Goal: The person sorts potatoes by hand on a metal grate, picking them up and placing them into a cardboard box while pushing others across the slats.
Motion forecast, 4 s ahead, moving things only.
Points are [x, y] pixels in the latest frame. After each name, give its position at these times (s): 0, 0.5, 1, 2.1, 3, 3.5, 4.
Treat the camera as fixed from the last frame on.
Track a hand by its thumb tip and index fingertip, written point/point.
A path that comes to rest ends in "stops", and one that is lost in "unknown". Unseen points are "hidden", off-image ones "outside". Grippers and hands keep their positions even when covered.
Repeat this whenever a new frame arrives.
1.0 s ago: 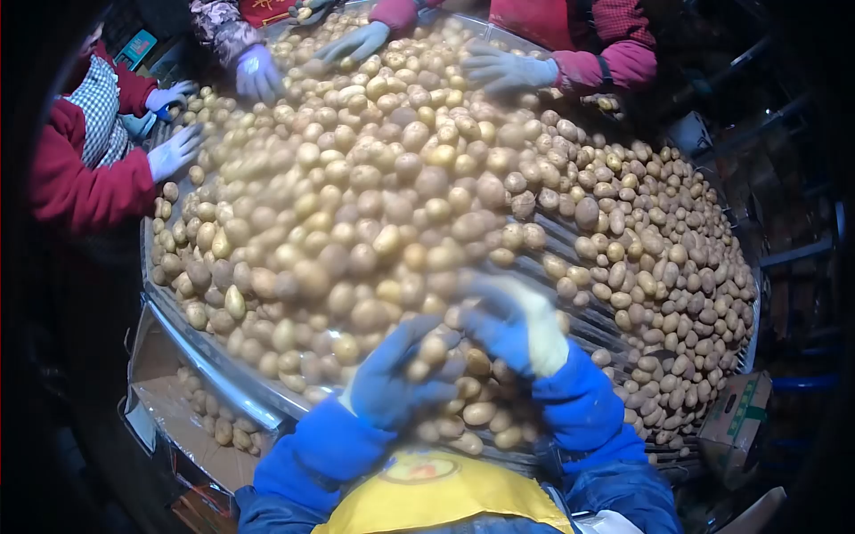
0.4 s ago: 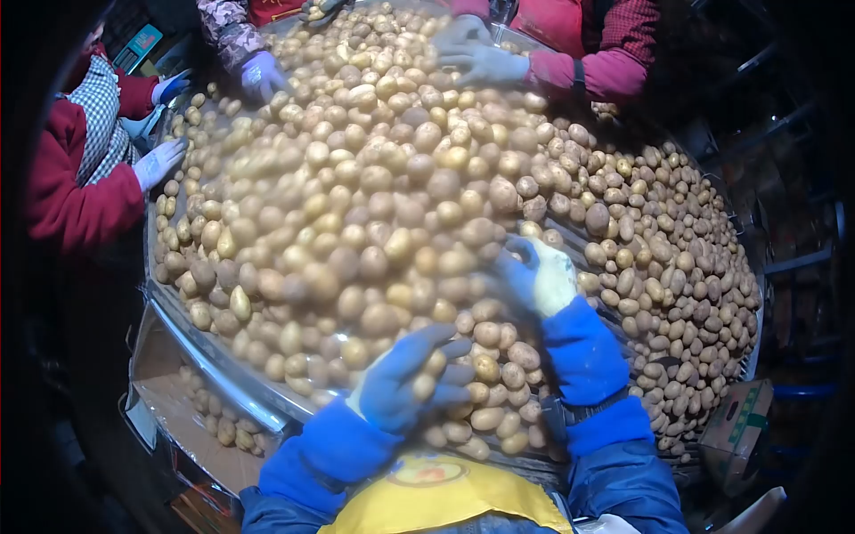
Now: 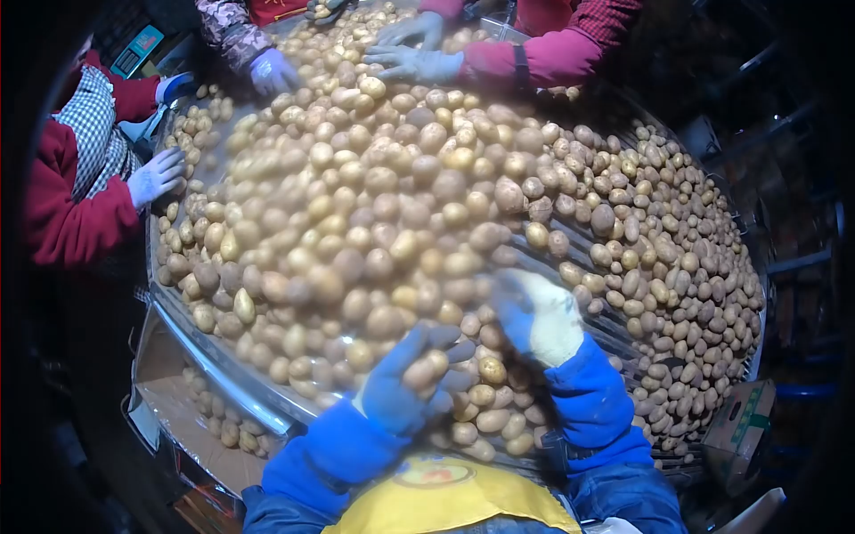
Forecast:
handful of small potatoes: [425, 372] [414, 371] [433, 364] [473, 388] stops
left hand: [425, 342]/[454, 335] [427, 356]/[444, 336] [413, 322]/[460, 321] [441, 339]/[497, 348] [480, 383]/[491, 356] [465, 342]/[501, 344] [454, 342]/[499, 349]
right hand: [488, 299]/[494, 273] [473, 308]/[484, 288] [490, 348]/[501, 312] [512, 363]/[527, 315] [601, 256]/[613, 245] [576, 277]/[583, 272] [567, 332]/[574, 307]

